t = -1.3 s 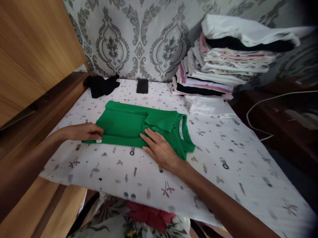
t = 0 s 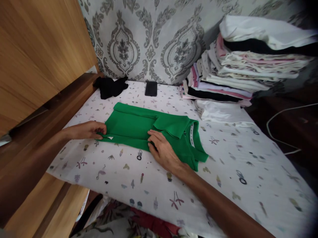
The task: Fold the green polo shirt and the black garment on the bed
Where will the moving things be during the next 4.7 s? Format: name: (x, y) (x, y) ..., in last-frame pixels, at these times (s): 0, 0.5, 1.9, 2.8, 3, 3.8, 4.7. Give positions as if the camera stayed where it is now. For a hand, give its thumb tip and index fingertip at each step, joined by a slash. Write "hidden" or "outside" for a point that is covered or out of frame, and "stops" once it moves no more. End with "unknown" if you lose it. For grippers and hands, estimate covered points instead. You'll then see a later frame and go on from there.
left hand: (104, 138)/(103, 136) (108, 128)/(107, 127) (128, 114)/(129, 103) (117, 108)/(118, 110) (117, 112)/(117, 115) (149, 125)/(148, 125) (173, 133)/(175, 120)
right hand: (150, 143)/(146, 144) (150, 142)/(145, 142) (155, 138)/(155, 126) (162, 132)/(156, 130) (160, 133)/(155, 131) (190, 131)/(184, 129) (207, 141)/(204, 136)

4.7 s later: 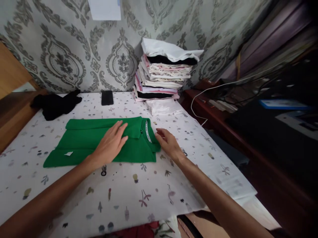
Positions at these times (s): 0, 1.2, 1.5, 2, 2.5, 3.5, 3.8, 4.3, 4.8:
left hand: (127, 136)/(128, 124) (90, 146)/(92, 135) (118, 141)/(121, 139) (140, 144)/(143, 143) (134, 138)/(140, 133) (131, 155)/(139, 144) (127, 136)/(124, 139) (123, 131)/(124, 129) (135, 142)/(135, 129)
right hand: (155, 133)/(154, 130) (127, 146)/(124, 134) (154, 138)/(150, 138) (152, 158)/(152, 156) (153, 153)/(154, 154) (137, 157)/(134, 159) (140, 140)/(138, 137) (146, 141)/(143, 132) (160, 138)/(157, 135)

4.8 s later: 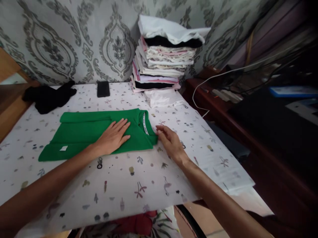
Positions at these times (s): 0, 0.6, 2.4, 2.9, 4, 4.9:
green polo shirt: (102, 134) (101, 134) (82, 135) (75, 133) (81, 138) (69, 135)
left hand: (131, 135)/(132, 122) (125, 124)/(126, 122) (88, 121)/(89, 120) (61, 124)/(68, 120) (80, 124)/(79, 115) (73, 165)/(84, 158)
right hand: (158, 130)/(155, 127) (147, 128)/(148, 125) (78, 123)/(95, 113) (83, 134)/(90, 120) (82, 123)/(83, 114) (83, 135)/(82, 129)

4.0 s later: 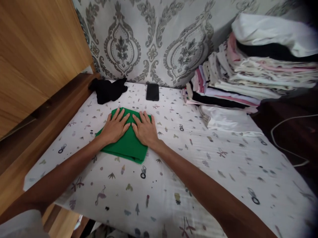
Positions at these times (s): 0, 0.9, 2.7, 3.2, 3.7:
green polo shirt: (127, 137) (123, 137) (123, 132) (124, 139) (246, 166)
left hand: (130, 123)/(129, 114) (122, 166)/(131, 161) (124, 109)/(124, 111) unknown
right hand: (132, 123)/(133, 114) (135, 139)/(132, 130) (128, 144)/(132, 145) (149, 148)/(153, 142) (299, 172)/(282, 158)

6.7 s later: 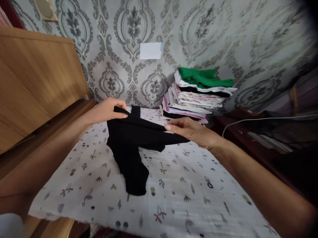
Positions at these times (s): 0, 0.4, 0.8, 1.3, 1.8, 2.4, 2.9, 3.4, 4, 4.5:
black garment: (137, 142) (164, 122) (195, 120) (167, 104) (138, 165) (139, 166) (138, 165) (132, 164) (136, 155) (131, 101)
left hand: (127, 116)/(123, 113) (123, 100)/(125, 106) (162, 189)/(174, 162) (92, 111)/(97, 106) (96, 150)/(97, 151) (108, 137)/(107, 136) (106, 133)/(103, 131) (109, 143)/(107, 143) (81, 114)/(80, 114) unknown
right hand: (164, 127)/(171, 134) (240, 42)/(209, 36) outside (303, 34)/(290, 14) unknown

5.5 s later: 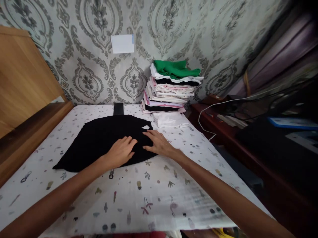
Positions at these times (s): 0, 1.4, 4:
black garment: (107, 140) (112, 141) (107, 127)
left hand: (132, 150)/(136, 146) (73, 136)/(69, 138) unknown
right hand: (144, 147)/(143, 133) (118, 156)/(119, 151) (163, 141)/(159, 135)

